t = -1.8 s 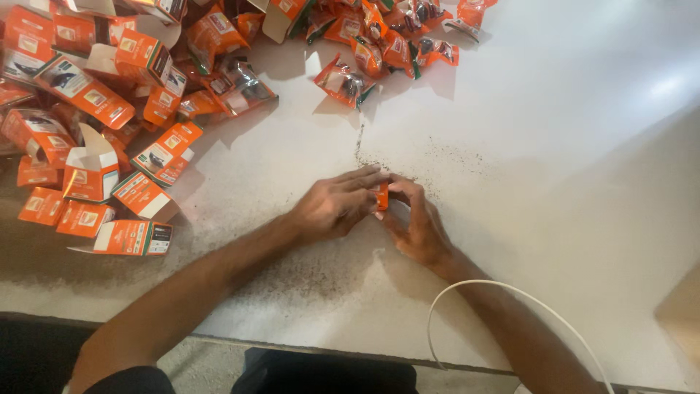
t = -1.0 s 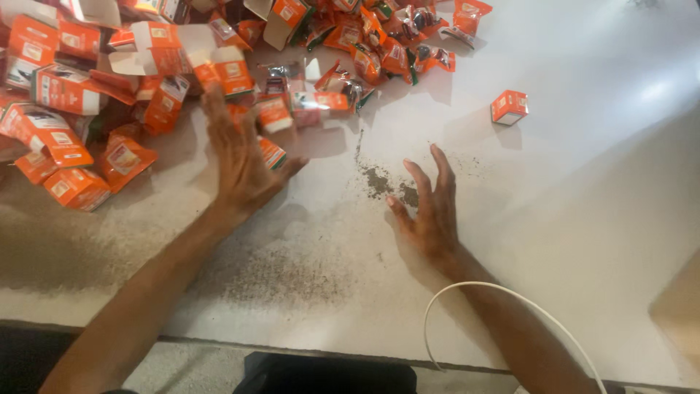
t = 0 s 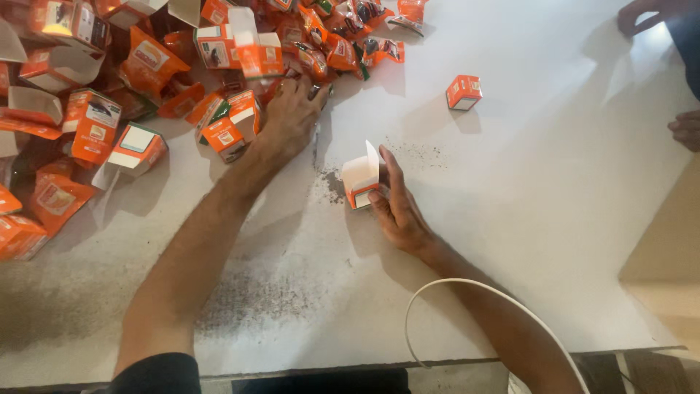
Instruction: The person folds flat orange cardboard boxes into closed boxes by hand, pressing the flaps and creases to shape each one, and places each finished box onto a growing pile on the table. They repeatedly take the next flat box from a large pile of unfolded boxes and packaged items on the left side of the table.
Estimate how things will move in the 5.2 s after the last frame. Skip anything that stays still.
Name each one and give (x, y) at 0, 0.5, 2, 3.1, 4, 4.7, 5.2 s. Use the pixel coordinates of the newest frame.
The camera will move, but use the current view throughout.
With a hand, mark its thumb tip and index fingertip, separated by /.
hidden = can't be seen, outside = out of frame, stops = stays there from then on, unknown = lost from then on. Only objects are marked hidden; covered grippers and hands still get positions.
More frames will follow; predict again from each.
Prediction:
orange cardboard box: (362, 181) (373, 204) (351, 201) (360, 210) (458, 109) stops
orange cardboard box: (244, 113) (244, 113) (244, 113) (244, 113) (257, 118) (373, 183) (361, 190)
orange plastic packet: (315, 93) (361, 215) (349, 204) hidden hidden hidden hidden
orange plastic packet: hidden (311, 62) (311, 62) (311, 62) (311, 62) (329, 95) (358, 191)
left hand: (310, 119)/(329, 75) (343, 228)/(351, 210) (332, 197)/(344, 190) (347, 214)/(350, 203) (282, 156)/(295, 139) (324, 118)/(325, 61) (344, 215)/(357, 185)
right hand: (370, 194)/(382, 150) (371, 216)/(362, 199) (350, 225)/(355, 200) (350, 222)/(362, 193) (371, 199)/(380, 157) (360, 202)/(372, 168) (353, 218)/(360, 194)

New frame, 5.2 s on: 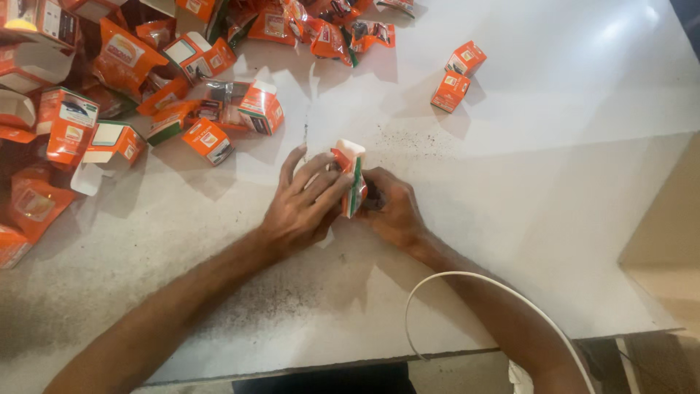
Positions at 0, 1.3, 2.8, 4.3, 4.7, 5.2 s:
orange cardboard box: (352, 181) (345, 189) (421, 91) stops
orange cardboard box: (260, 107) (260, 107) (360, 171) (346, 183) stops
orange plastic packet: (221, 101) (221, 101) (221, 101) (343, 186) hidden hidden
left hand: (337, 207)/(349, 175) (346, 181)/(342, 178) (296, 113)/(266, 79) (344, 179)/(348, 165) (344, 178)/(339, 179) (346, 199)/(347, 185)
right hand: (348, 209)/(354, 185) (344, 207)/(349, 181) (350, 194)/(366, 157) (344, 207)/(356, 174) (342, 204)/(355, 184) (346, 203)/(370, 181)

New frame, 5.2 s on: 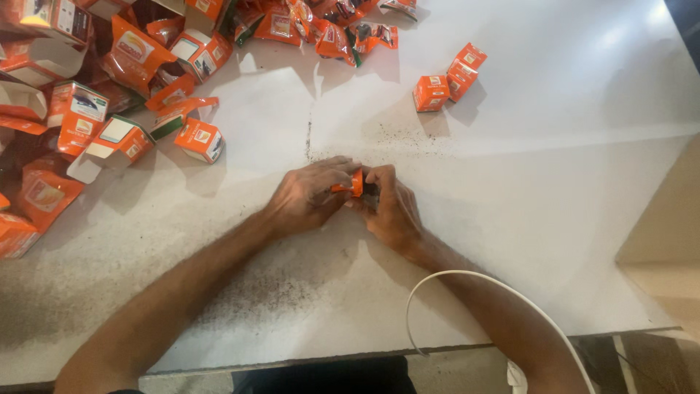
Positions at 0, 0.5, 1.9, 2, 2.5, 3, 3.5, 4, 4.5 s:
orange cardboard box: (350, 184) (352, 185) (448, 89) stops
orange cardboard box: (119, 143) (119, 143) (274, 170) (328, 213) (330, 192) (345, 200) (341, 183) (338, 186) (335, 187)
orange plastic packet: (182, 115) (182, 115) (182, 115) (182, 115) (233, 138) (339, 185) (338, 187) (337, 189) (330, 193)
left hand: (348, 197)/(349, 182) (344, 206)/(357, 188) (263, 194)/(254, 160) (300, 229)/(310, 193) (228, 170)/(228, 136) (336, 204)/(340, 194) (339, 198)/(335, 185) (334, 184)/(329, 180) (324, 172)/(335, 175)
right hand: (348, 201)/(372, 179) (344, 203)/(366, 176) (346, 193)/(362, 143) (327, 232)/(331, 173) (334, 214)/(336, 181) (344, 215)/(341, 186) (337, 216)/(345, 180) (335, 213)/(356, 168) (337, 213)/(338, 179)

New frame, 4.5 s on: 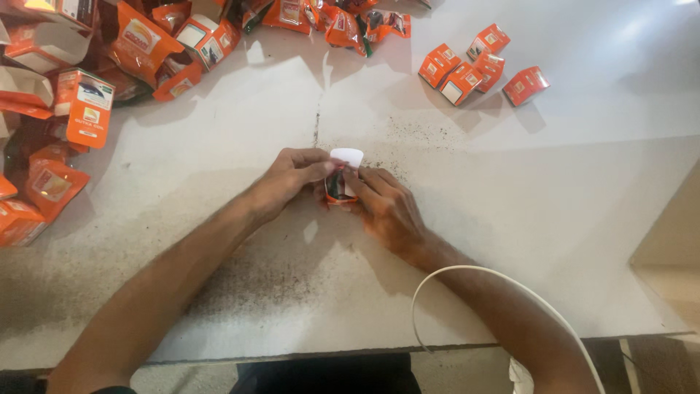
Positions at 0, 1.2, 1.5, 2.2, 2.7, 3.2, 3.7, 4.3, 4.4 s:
orange cardboard box: (343, 181) (350, 187) (355, 168) (440, 89) stops
orange cardboard box: (207, 38) (207, 38) (207, 38) (383, 146) (360, 170) (358, 180) (353, 162) (347, 172) (345, 173)
orange plastic packet: (343, 31) (343, 31) (343, 31) (360, 25) (324, 114) (352, 174) (355, 178) (349, 178) hidden
left hand: (332, 164)/(343, 168) (342, 200)/(348, 187) (321, 194)/(336, 169) (346, 63)/(374, 17) (331, 138)/(315, 111) (349, 191)/(358, 168) (349, 188)/(355, 166) (346, 168)/(348, 165) (350, 175)/(352, 163)
right hand: (344, 206)/(346, 172) (348, 202)/(364, 170) (363, 179)/(366, 162) (380, 162)/(411, 121) (359, 191)/(364, 159) (353, 203)/(362, 170) (344, 207)/(355, 170) (355, 202)/(360, 162) (357, 202)/(355, 164)

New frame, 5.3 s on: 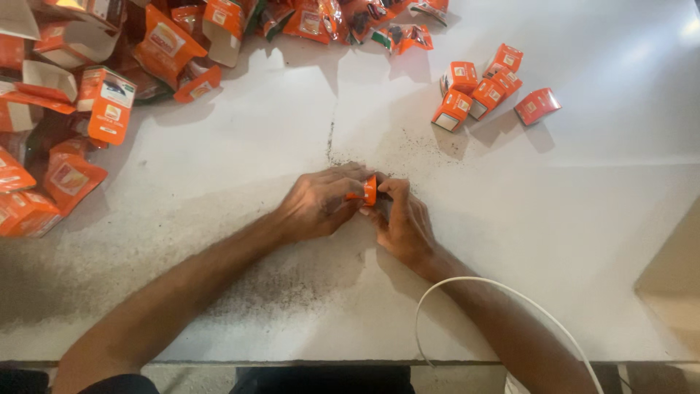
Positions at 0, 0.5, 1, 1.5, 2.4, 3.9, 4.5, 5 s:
orange cardboard box: (366, 192) (365, 178) (436, 98) stops
orange cardboard box: (223, 25) (223, 25) (307, 102) (361, 178) (363, 177) (364, 183) (436, 130) (437, 134)
orange plastic packet: (198, 84) (198, 84) (198, 84) (230, 81) (358, 183) hidden hidden hidden
left hand: (360, 205)/(364, 190) (342, 204)/(356, 177) (333, 123)/(344, 115) (241, 102)/(229, 76) (361, 203)/(361, 189) (356, 193)/(359, 182) (165, 28)/outside (191, 47)/(147, 0)
right hand: (362, 207)/(384, 188) (379, 188)/(375, 173) (363, 195)/(397, 141) (358, 199)/(369, 162) (358, 214)/(362, 176) (358, 200)/(386, 177) (388, 169)/(421, 131) (369, 183)/(381, 148)

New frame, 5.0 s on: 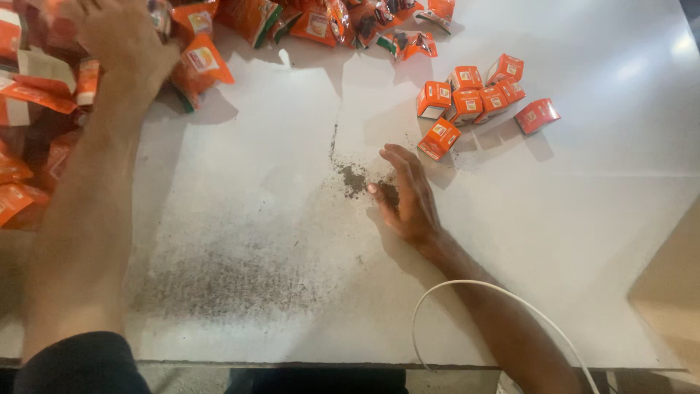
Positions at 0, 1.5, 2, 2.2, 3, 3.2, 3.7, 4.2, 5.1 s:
orange cardboard box: hidden (369, 185) (365, 184) (359, 185) (358, 189) (360, 195) (366, 196) (431, 140) (432, 143)
orange cardboard box: hidden (250, 103) (250, 103) (250, 103) (250, 103) (250, 103) (250, 103) (253, 109) (364, 183)
orange plastic packet: (200, 68) (368, 195) (372, 195) (363, 190) hidden hidden hidden hidden hidden
orange plastic packet: hidden (254, 48) (254, 48) (254, 48) (254, 48) (254, 48) (254, 48) (254, 48) (324, 145)
left hand: (195, 44)/outside (357, 214)/(371, 186) (367, 188)/(368, 172) (353, 185)/(348, 166) (352, 180)/(350, 182) (359, 185)/(361, 174) (359, 208)/(358, 197) (256, 119)/(266, 83) (321, 156)/(309, 140)
right hand: (370, 187)/(383, 152) (364, 214)/(374, 173) (359, 216)/(375, 169) (359, 212)/(379, 168) (359, 212)/(367, 191) (359, 213)/(369, 191) (362, 210)/(381, 184) (387, 179)/(411, 140) (360, 206)/(372, 162)

